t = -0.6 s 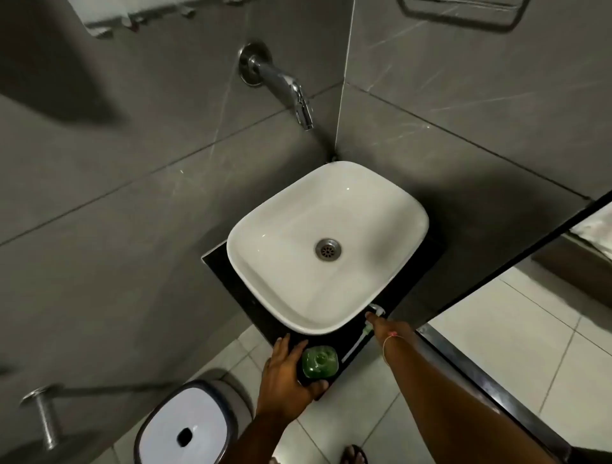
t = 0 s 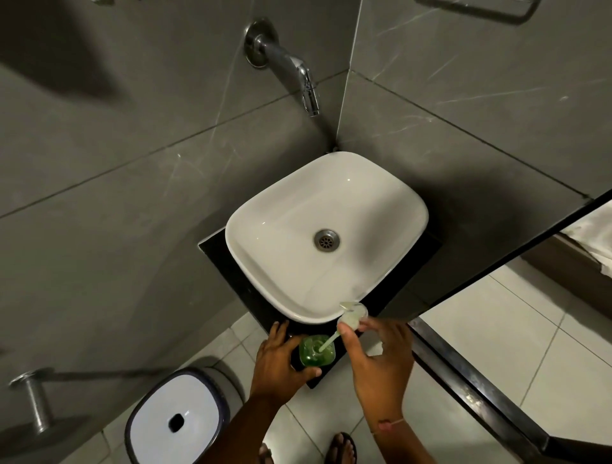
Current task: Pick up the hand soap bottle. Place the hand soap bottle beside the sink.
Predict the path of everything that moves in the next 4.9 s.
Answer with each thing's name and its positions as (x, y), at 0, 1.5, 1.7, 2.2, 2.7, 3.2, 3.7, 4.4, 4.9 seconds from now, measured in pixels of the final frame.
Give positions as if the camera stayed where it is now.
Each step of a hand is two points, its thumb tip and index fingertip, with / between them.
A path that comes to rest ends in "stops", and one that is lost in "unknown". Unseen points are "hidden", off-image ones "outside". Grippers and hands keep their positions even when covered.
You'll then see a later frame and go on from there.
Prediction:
white soap pump with dip tube: (351, 317) (319, 342) (318, 343) (320, 345) (322, 347) (322, 343) (317, 343) stops
right hand: (341, 326)/(354, 328) (303, 353)/(320, 349) (308, 352)/(317, 343) (313, 354)/(321, 343) (310, 353)/(317, 337) (313, 352)/(318, 334) (315, 352)/(314, 331) (310, 358)/(318, 341) (311, 352)/(317, 333)

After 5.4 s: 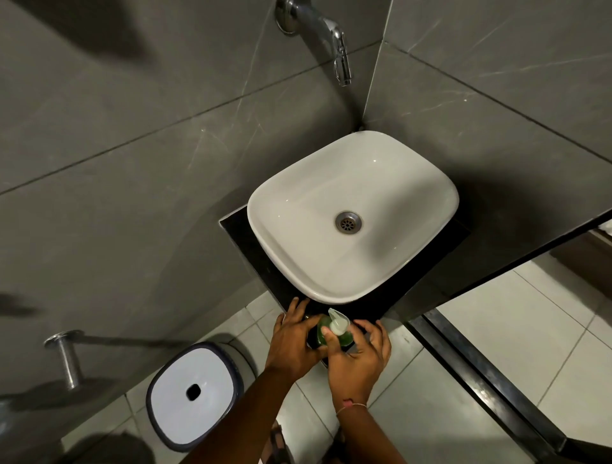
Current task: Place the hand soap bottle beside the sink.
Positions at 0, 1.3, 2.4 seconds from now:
right hand: (323, 333)/(338, 325) (323, 333)/(332, 313) (360, 327)/(360, 310)

